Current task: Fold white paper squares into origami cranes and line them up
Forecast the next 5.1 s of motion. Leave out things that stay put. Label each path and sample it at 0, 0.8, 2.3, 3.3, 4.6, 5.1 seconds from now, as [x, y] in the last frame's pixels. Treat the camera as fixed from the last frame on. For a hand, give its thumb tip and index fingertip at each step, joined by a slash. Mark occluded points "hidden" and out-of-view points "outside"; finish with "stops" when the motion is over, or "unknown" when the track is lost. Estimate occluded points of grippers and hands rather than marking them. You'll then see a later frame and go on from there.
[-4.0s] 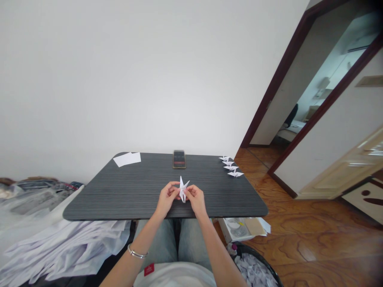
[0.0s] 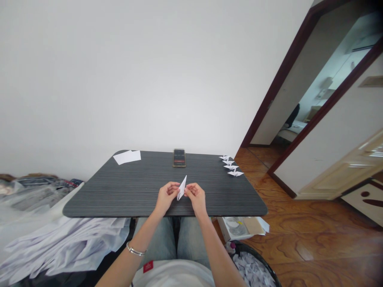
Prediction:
partly folded white paper crane: [182, 188] [182, 190] [181, 196] stops

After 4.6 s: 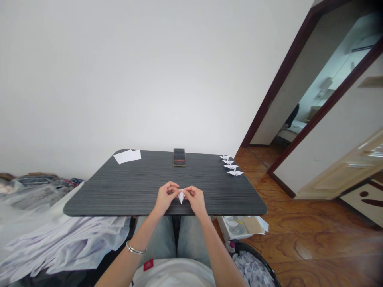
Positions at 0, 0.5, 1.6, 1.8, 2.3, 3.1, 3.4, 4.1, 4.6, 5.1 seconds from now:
partly folded white paper crane: [181, 196] [182, 196] [185, 193] [184, 192] [183, 187] stops

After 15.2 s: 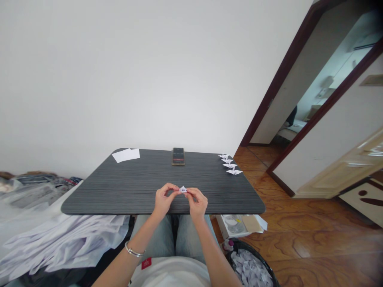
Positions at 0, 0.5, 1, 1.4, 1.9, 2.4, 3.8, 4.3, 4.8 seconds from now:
left hand: [180, 192]/[178, 191] [182, 188]/[181, 189] [182, 189]/[181, 189] [182, 188]/[181, 191] [181, 189]/[180, 189] [182, 191]/[183, 194] [185, 196]/[184, 199] [183, 192]/[180, 197] [181, 191]/[180, 195]

